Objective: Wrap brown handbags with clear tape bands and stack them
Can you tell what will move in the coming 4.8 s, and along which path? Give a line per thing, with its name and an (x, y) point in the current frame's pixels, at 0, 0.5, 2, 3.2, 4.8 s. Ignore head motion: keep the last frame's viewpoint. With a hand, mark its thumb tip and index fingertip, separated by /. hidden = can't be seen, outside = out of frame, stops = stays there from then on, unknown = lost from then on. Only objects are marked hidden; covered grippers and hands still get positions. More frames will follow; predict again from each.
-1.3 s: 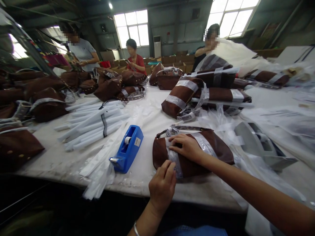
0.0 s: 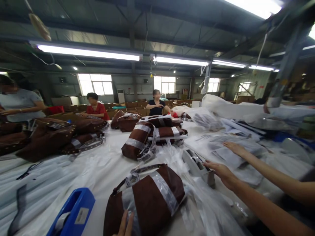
brown handbag with two clear bands: (144, 200) (143, 204) (146, 204) (144, 200) (168, 106)
right hand: (205, 162)/(203, 165) (219, 183)/(217, 186) (129, 204)/(134, 201) (150, 176)/(147, 166) (184, 106)/(177, 109)

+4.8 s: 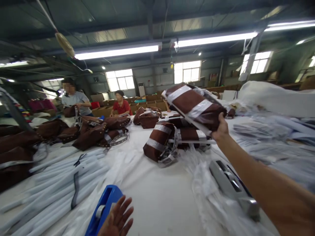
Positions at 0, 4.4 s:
brown handbag with two clear bands: (194, 108) (176, 117)

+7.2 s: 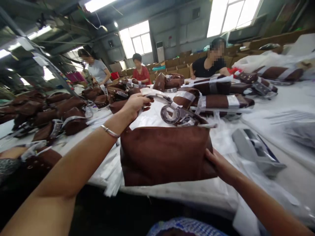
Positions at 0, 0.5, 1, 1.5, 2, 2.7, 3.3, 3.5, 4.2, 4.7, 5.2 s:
brown handbag with wrapped coiled strap: (167, 154) (180, 193) (170, 172) (170, 173) (171, 169) (170, 172) (170, 170) (169, 167) (169, 167) (168, 166) (168, 148)
left hand: (150, 100)/(151, 96) (168, 180)/(167, 165) (163, 191)/(169, 183) (155, 197)/(164, 189) (159, 188)/(173, 179) (164, 191)/(171, 182) (172, 183)/(166, 165) (173, 184)/(167, 165) (171, 183)/(166, 165) (167, 182)/(158, 164) (172, 178)/(163, 161)
right hand: (207, 149)/(198, 138) (210, 179)/(207, 163) (192, 181)/(181, 177) (199, 181)/(185, 182) (193, 179)/(183, 182) (173, 182)/(166, 168) (177, 179)/(170, 163) (179, 172)/(175, 156) (196, 171)/(197, 165) (202, 167)/(190, 161) (174, 166)/(171, 154)

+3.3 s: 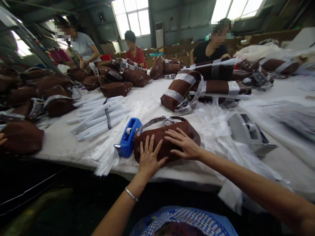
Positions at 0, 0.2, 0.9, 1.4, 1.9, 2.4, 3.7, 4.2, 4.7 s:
brown handbag with wrapped coiled strap: (166, 141) (165, 139) (165, 140) (165, 138) (166, 117) (173, 143) (174, 144) (161, 141) (161, 137)
white foam roll: hidden hidden hidden hidden hidden hidden hidden (104, 120) (116, 111)
left hand: (166, 156)/(162, 140) (167, 157)/(162, 139) (166, 156)/(162, 139) (162, 154)/(154, 137) (168, 148)/(159, 135) (163, 166)/(168, 158) (167, 154)/(165, 142) stops
right hand: (172, 150)/(166, 136) (174, 145)/(171, 130) (191, 144)/(192, 140) (198, 138)/(186, 134) (171, 135)/(169, 125) (172, 157)/(161, 152) (173, 153)/(166, 144) (121, 113)/(119, 110) (135, 104)/(133, 103)

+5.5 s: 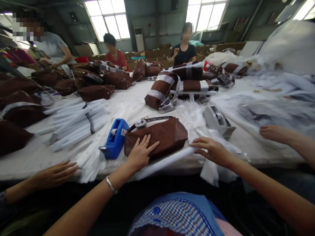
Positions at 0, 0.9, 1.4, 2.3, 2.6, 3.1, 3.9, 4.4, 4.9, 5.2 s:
brown handbag with wrapped coiled strap: (157, 138) (155, 138) (156, 138) (153, 138) (150, 135) (149, 133) (147, 130) (147, 130) (144, 124) (144, 123)
white foam roll: (165, 163) (165, 153) (163, 152) (170, 145) (167, 139) (166, 133) (163, 128) (162, 126) (155, 121) (155, 120)
clear plastic strip: hidden hidden hidden hidden hidden (195, 133) (179, 158) (180, 153) (178, 146) (178, 147)
left hand: (148, 153)/(159, 142) (153, 155)/(160, 144) (161, 151)/(168, 140) (162, 152)/(164, 139) (153, 149)/(157, 137) (150, 145)/(154, 130) (148, 143)/(151, 127) (147, 142)/(150, 127) (143, 137)/(140, 123) (143, 136)/(140, 122)
right hand: (196, 149)/(189, 146) (180, 146)/(170, 141) (179, 149)/(171, 147) (173, 144)/(172, 141) (172, 148)/(169, 138) (190, 144)/(187, 146) (178, 175)/(174, 177) (170, 145)/(173, 134) (172, 126)/(172, 127) (170, 128)/(171, 122)

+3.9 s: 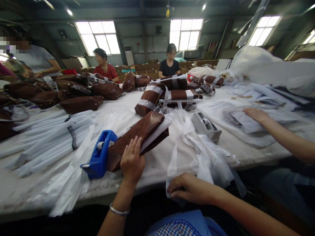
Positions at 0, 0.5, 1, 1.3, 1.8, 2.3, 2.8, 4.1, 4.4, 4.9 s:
brown handbag with wrapped coiled strap: (137, 140) (136, 140) (133, 134) (133, 133) (137, 135) (147, 150) (147, 150) (146, 150) (147, 150) (143, 147)
white foam roll: (154, 136) (152, 135) (145, 130) (144, 129) (149, 128) (160, 159) (161, 160) (162, 159) (163, 159) (160, 155)
clear plastic strip: (172, 167) (172, 162) (171, 154) (171, 156) (164, 165) (162, 172) (152, 122) hidden (149, 112) (162, 131)
left hand: (139, 154)/(141, 137) (137, 153)/(139, 137) (133, 149)/(129, 133) (132, 147)/(128, 132) (137, 147)/(136, 132) (148, 163)/(156, 152) (148, 163)/(157, 153) (148, 164)/(157, 153) (147, 164)/(157, 153) (144, 161)/(154, 151)
right hand: (172, 188)/(168, 191) (162, 154)/(165, 142) (163, 134)/(164, 135) (161, 137)/(161, 130) (149, 148)/(150, 139) (170, 126)/(168, 124) (154, 129)/(148, 132) unknown

